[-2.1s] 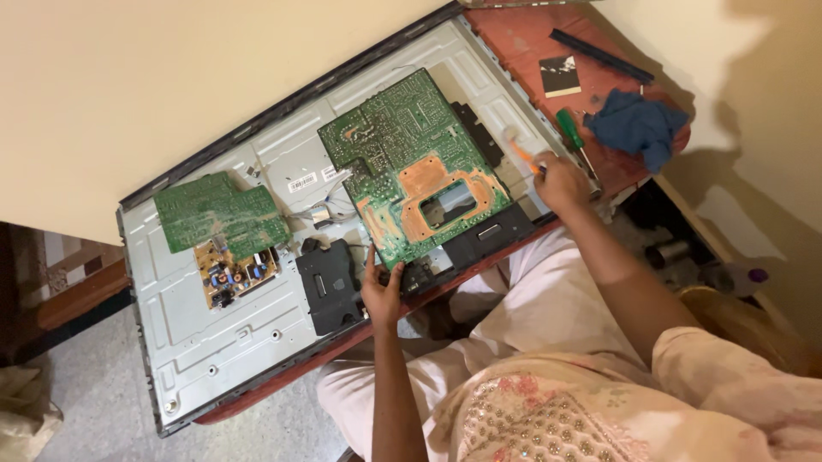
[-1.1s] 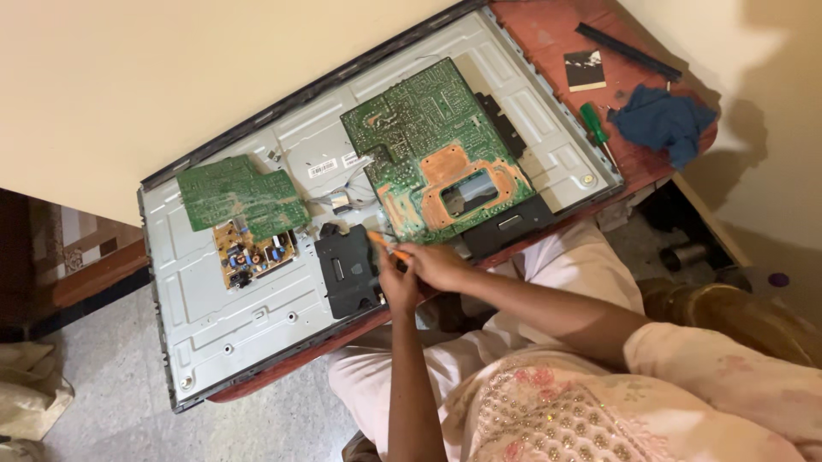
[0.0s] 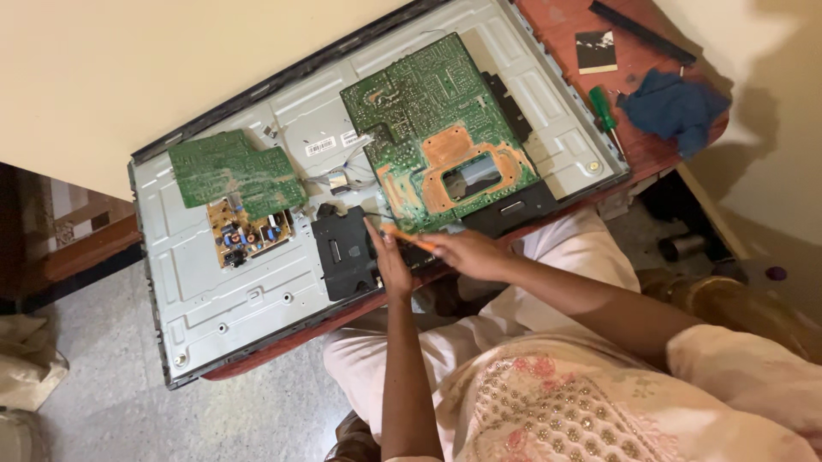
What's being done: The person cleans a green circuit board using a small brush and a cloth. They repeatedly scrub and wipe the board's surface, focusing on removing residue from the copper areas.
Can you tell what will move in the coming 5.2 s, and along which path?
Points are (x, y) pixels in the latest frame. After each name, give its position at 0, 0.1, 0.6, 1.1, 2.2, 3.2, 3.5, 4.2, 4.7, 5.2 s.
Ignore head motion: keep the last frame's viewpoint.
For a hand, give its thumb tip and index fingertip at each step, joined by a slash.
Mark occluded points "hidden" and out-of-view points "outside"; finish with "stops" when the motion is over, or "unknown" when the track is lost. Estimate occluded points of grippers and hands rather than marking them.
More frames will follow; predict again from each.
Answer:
orange toothbrush: (414, 240) (450, 208) (539, 135) (548, 139) stops
thin metal scraping tool: hidden hidden hidden (526, 148) (454, 139) (440, 195) (423, 194) (415, 174) (412, 177) (420, 184)
left hand: (387, 233)/(360, 220) (396, 233)/(360, 219) (412, 235)/(380, 213) stops
right hand: (437, 250)/(420, 234) (466, 222)/(452, 203) (545, 149)/(546, 135) (538, 150)/(522, 139) (444, 135)/(445, 136) (443, 204)/(435, 189) (436, 204)/(418, 200) (423, 183)/(419, 183) (423, 189)/(409, 184) (428, 195)/(431, 198)

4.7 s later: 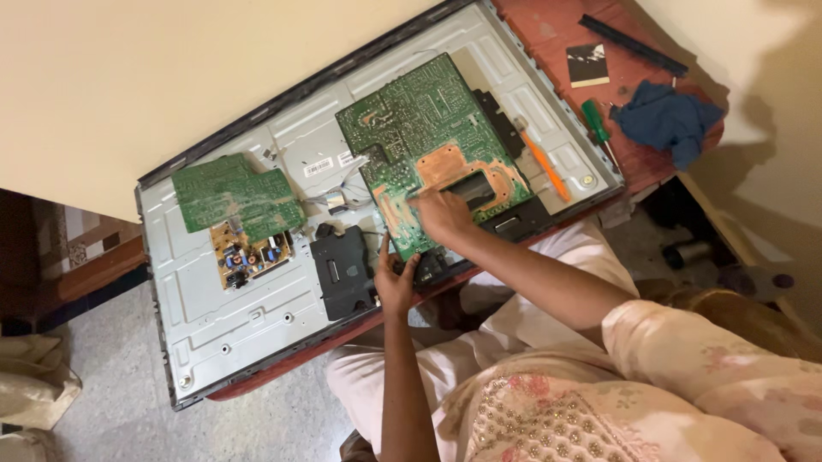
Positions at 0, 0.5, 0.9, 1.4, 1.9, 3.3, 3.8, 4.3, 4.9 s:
thin metal scraping tool: (412, 196) (420, 203) (420, 206) (415, 193) (425, 205) (420, 191) (428, 186) (450, 208) (415, 202)
left hand: (418, 257)/(384, 233) (419, 255)/(385, 232) (419, 255)/(386, 232) (422, 258)/(390, 233) (422, 256)/(388, 232) (423, 257)/(389, 234) (423, 258)/(390, 235) (425, 242)/(402, 226) (411, 230)/(409, 202)
right hand: (423, 208)/(410, 203) (428, 214)/(431, 216) (425, 212)/(426, 215) (431, 208)/(426, 206) (427, 212)/(428, 215) (431, 201)/(418, 195) (444, 189)/(433, 186) (454, 208)/(447, 205) (470, 211)/(461, 198)

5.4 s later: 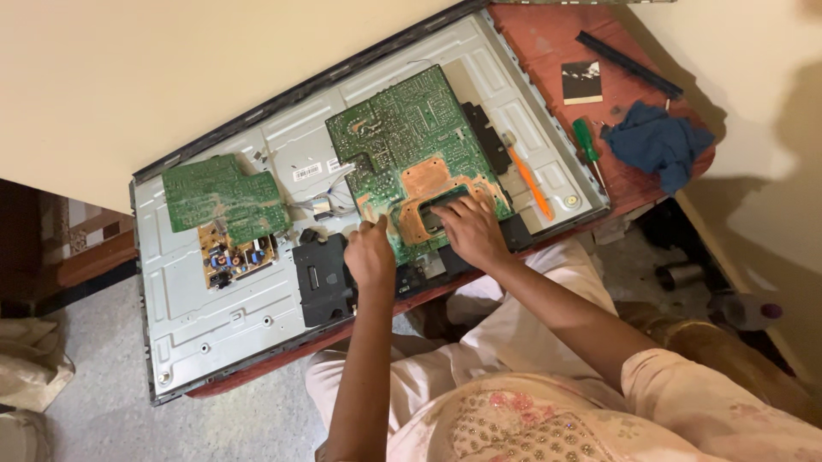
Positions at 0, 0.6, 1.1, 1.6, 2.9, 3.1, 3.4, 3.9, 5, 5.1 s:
left hand: (373, 237)/(380, 219) (383, 221)/(381, 224) (388, 216)/(385, 230) (385, 232)/(385, 219) (390, 221)/(389, 223) (394, 230)/(394, 225) (389, 231)/(390, 222) (387, 220)/(388, 215) stops
right hand: (444, 223)/(436, 210) (435, 233)/(439, 219) (433, 230)/(437, 217) (433, 231)/(436, 216) (436, 233)/(440, 227) stops

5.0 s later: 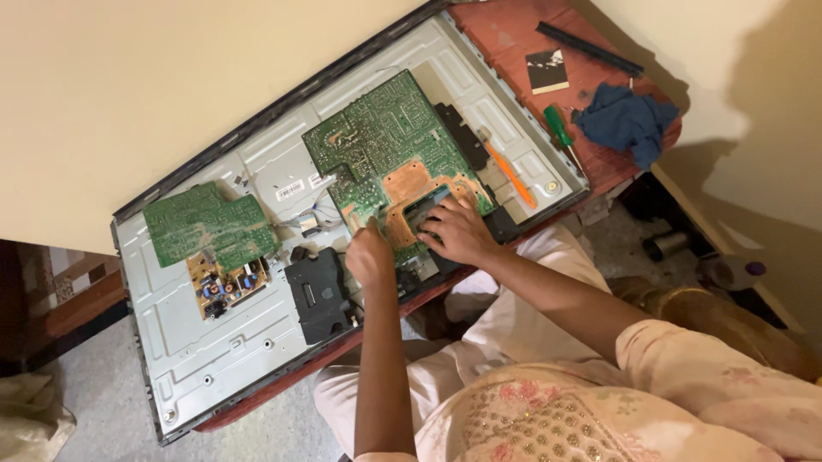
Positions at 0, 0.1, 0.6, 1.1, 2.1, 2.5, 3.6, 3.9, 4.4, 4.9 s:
orange toothbrush: (507, 168) (507, 168) (491, 151) (433, 198) (372, 272) (410, 204) (417, 232) (417, 215) (460, 173) (503, 163)
thin metal scraping tool: (378, 212) (375, 215) (351, 270) (361, 278) stops
left hand: (373, 225)/(372, 227) (371, 231)/(372, 225) (364, 280)/(364, 272) (372, 286)/(377, 283) (373, 289)/(382, 289) (376, 289)/(385, 290) (377, 286)/(387, 288) (375, 287)/(386, 290) (370, 289)/(383, 286) (378, 282)/(383, 274)
right hand: (422, 238)/(428, 230) (419, 236)/(426, 228) (496, 177)/(484, 156) (433, 204)/(444, 223) (412, 277)/(376, 262) (424, 219)/(408, 200) (428, 239)/(410, 231) (434, 231)/(418, 218) (473, 193)/(467, 174) (493, 176)/(491, 153)

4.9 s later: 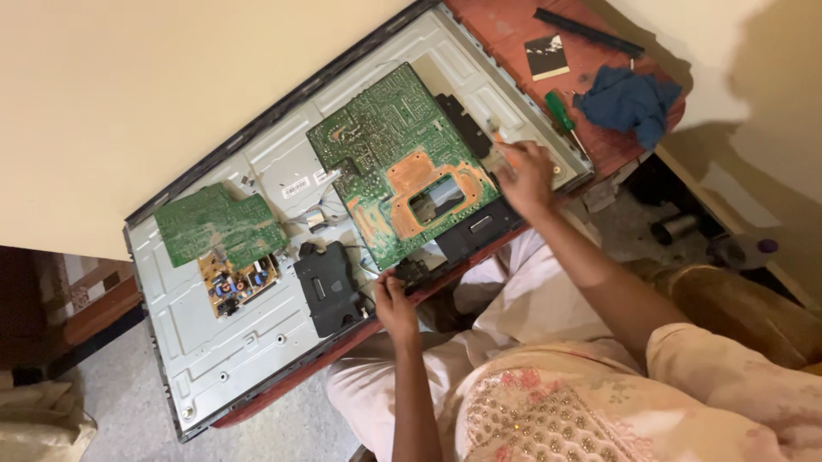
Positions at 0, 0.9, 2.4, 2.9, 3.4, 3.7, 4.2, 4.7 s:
thin metal scraping tool: (378, 275) (391, 248) (382, 233) (382, 236) (380, 229) (381, 230) (376, 209) (379, 268)
left hand: (389, 277)/(393, 269) (386, 276)/(384, 255) (379, 249)/(378, 240) (386, 252)/(381, 240) (382, 248)/(377, 236) (381, 247)/(377, 238) (370, 229)/(370, 222) (392, 270)/(392, 281)
right hand: (499, 168)/(497, 145) (416, 241)/(408, 216) (426, 251)/(411, 222) (420, 254)/(412, 225) (423, 250)/(410, 224) (421, 252)/(412, 225) (418, 247)/(406, 211) (500, 167)/(507, 142)

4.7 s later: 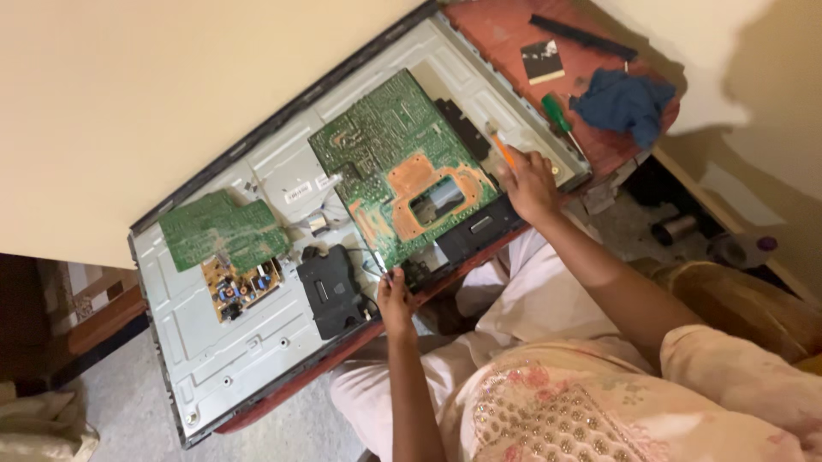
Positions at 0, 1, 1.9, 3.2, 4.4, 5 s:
orange toothbrush: (506, 153) (429, 181) (435, 177) (510, 143) (516, 146) (516, 146)
thin metal scraping tool: (384, 268) (366, 288) (365, 312) (410, 276) (467, 183) (408, 197)
left hand: (397, 269)/(397, 281) (376, 295)/(375, 288) (380, 319)/(372, 312) (415, 292)/(417, 274) (399, 257)/(366, 241) (398, 265)/(366, 253)
right hand: (503, 168)/(510, 143) (456, 209)/(427, 188) (465, 208)/(440, 177) (529, 162)/(519, 143) (455, 197)/(450, 190) (396, 204)/(406, 197)

